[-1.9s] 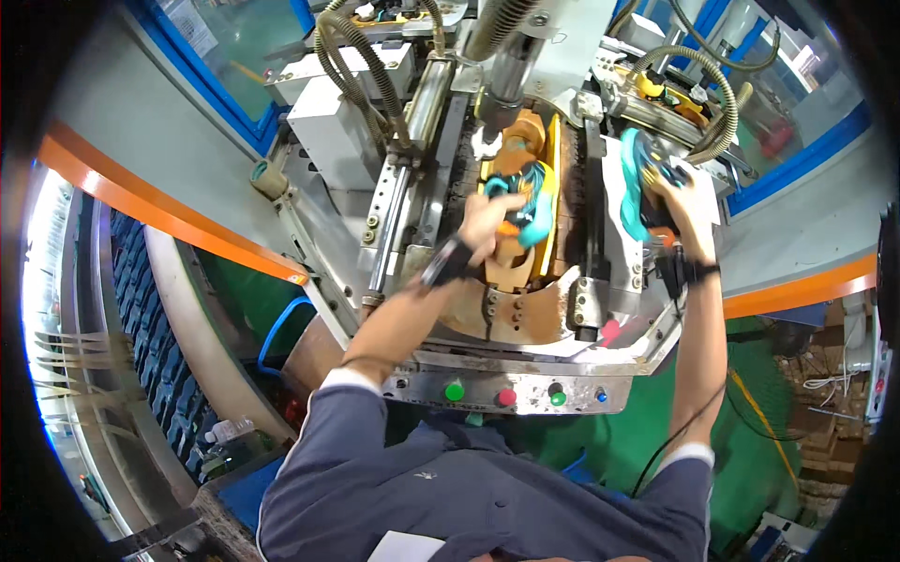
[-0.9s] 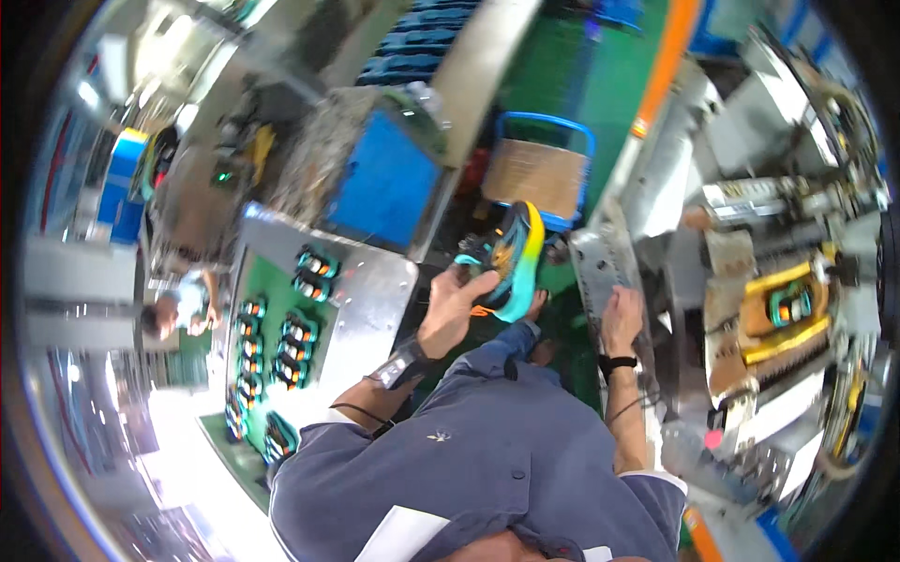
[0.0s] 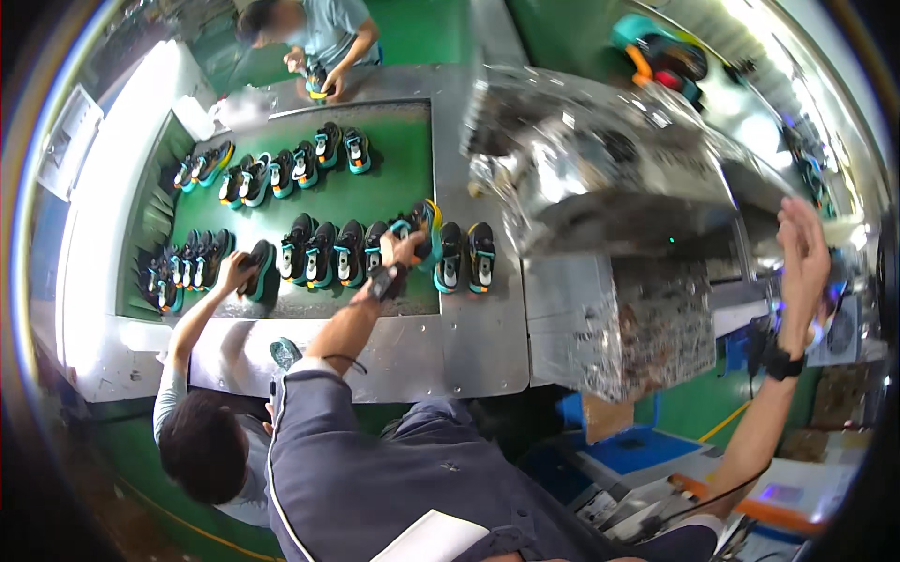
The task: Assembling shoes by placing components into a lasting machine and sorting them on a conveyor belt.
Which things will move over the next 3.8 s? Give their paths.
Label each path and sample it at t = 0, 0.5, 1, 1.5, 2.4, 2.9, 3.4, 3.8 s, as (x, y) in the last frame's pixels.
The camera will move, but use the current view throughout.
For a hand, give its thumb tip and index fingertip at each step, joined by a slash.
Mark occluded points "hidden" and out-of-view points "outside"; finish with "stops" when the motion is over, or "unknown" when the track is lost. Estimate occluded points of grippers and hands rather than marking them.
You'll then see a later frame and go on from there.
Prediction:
black and teal sneaker: (416, 232) (378, 144) (375, 156) stops
black and teal sneaker: hidden hidden hidden hidden outside outside outside (574, 557)
black and teal sneaker: (661, 59) (702, 68) (768, 119) (655, 556) outside outside outside outside
left hand: (420, 237)/(414, 234) (395, 163)/(378, 153) (507, 320)/(520, 318) (664, 522)/(649, 545) outside outside outside/(614, 552) (556, 544)/(558, 534)
right hand: (786, 222)/(792, 199) (746, 110)/(747, 94) (826, 168)/(813, 161) (698, 561)/(698, 546) outside outside outside outside

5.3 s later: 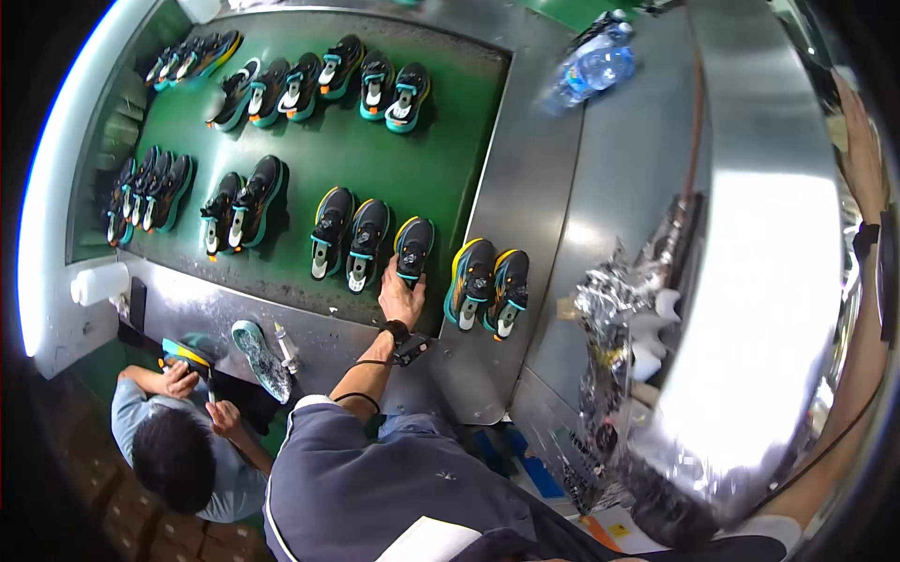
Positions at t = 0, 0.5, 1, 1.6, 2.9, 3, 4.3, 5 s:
black and teal sneaker: (412, 250) (411, 246) (387, 254) stops
black and teal sneaker: outside outside outside outside outside outside (405, 318) (417, 260)
black and teal sneaker: hidden (840, 140) (758, 526) outside outside outside hidden hidden
black and teal sneaker: hidden hidden hidden hidden hidden hidden (844, 405) (844, 306)
left hand: (420, 277)/(396, 254) (413, 277)/(390, 254) (547, 476)/(565, 451) outside outside outside (404, 302)/(393, 283) (424, 279)/(401, 250)

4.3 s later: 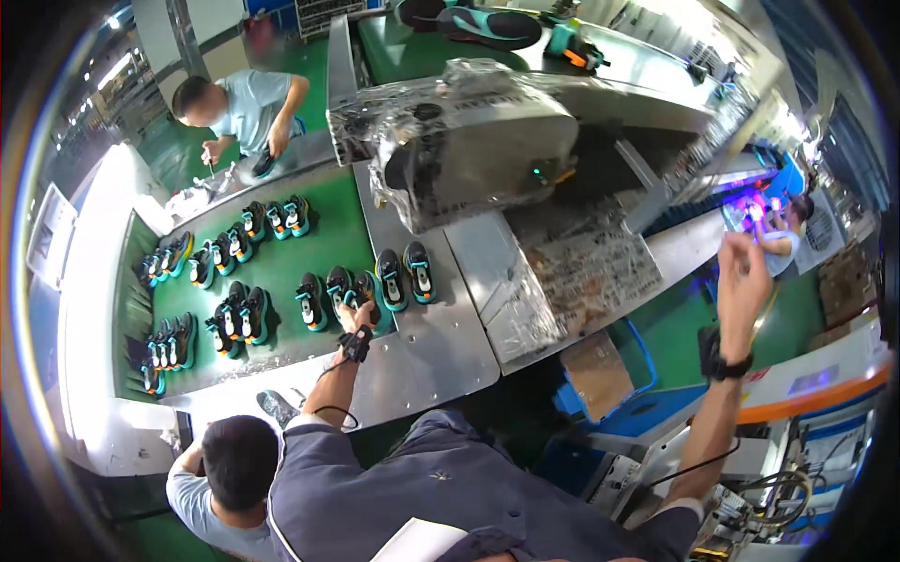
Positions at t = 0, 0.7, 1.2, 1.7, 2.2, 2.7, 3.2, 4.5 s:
black and teal sneaker: (366, 295) (361, 269) hidden hidden hidden hidden hidden (352, 289)
black and teal sneaker: hidden hidden hidden hidden outside outside outside (446, 427)
black and teal sneaker: (489, 25) (486, 28) (573, 37) (649, 517) outside outside outside outside
left hand: (371, 302)/(360, 299) (384, 293)/(359, 285) (458, 296)/(470, 299) (609, 515)/(652, 519) outside outside outside (439, 419)/(434, 406)
right hand: (728, 247)/(732, 241) (546, 31)/(558, 33) (646, 116)/(697, 53) (659, 534)/(703, 517) outside outside outside (618, 504)/(626, 500)

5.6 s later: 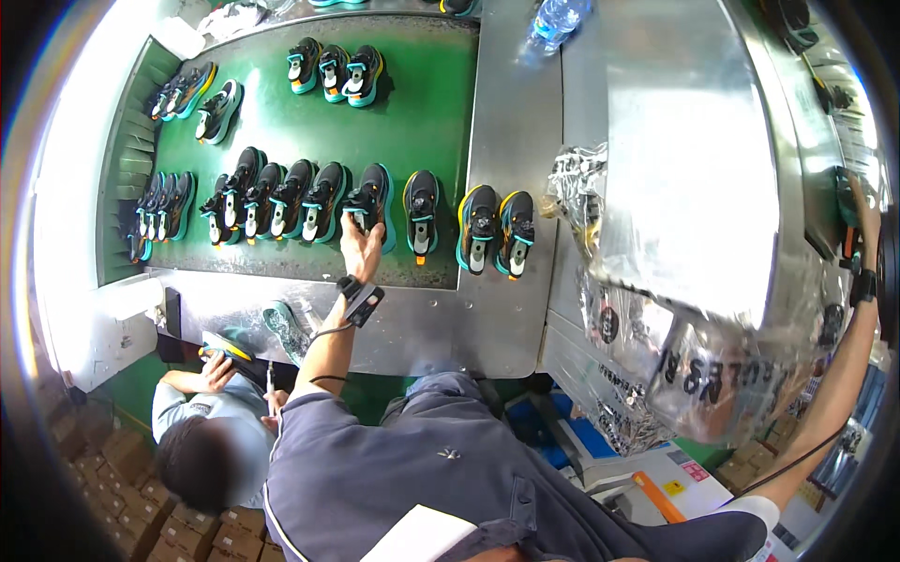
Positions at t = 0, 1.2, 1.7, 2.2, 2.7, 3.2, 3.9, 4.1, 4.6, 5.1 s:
black and teal sneaker: (368, 201) hidden hidden hidden hidden hidden (342, 205) stops
black and teal sneaker: outside outside outside outside outside (571, 527) (500, 443) (477, 361) (421, 160) (437, 83)
black and teal sneaker: (848, 211) (654, 559) outside outside outside outside outside hidden hidden hidden
left hand: (380, 227)/(360, 208) (663, 535)/(666, 535) outside outside/(542, 560) outside (563, 533)/(572, 523) (495, 455)/(496, 436) (472, 374)/(471, 352) (425, 165)/(418, 156) (443, 98)/(425, 78)
right hand: (853, 179)/(857, 182) outside outside outside outside outside (577, 510)/(582, 508) (658, 528)/(664, 527) unknown

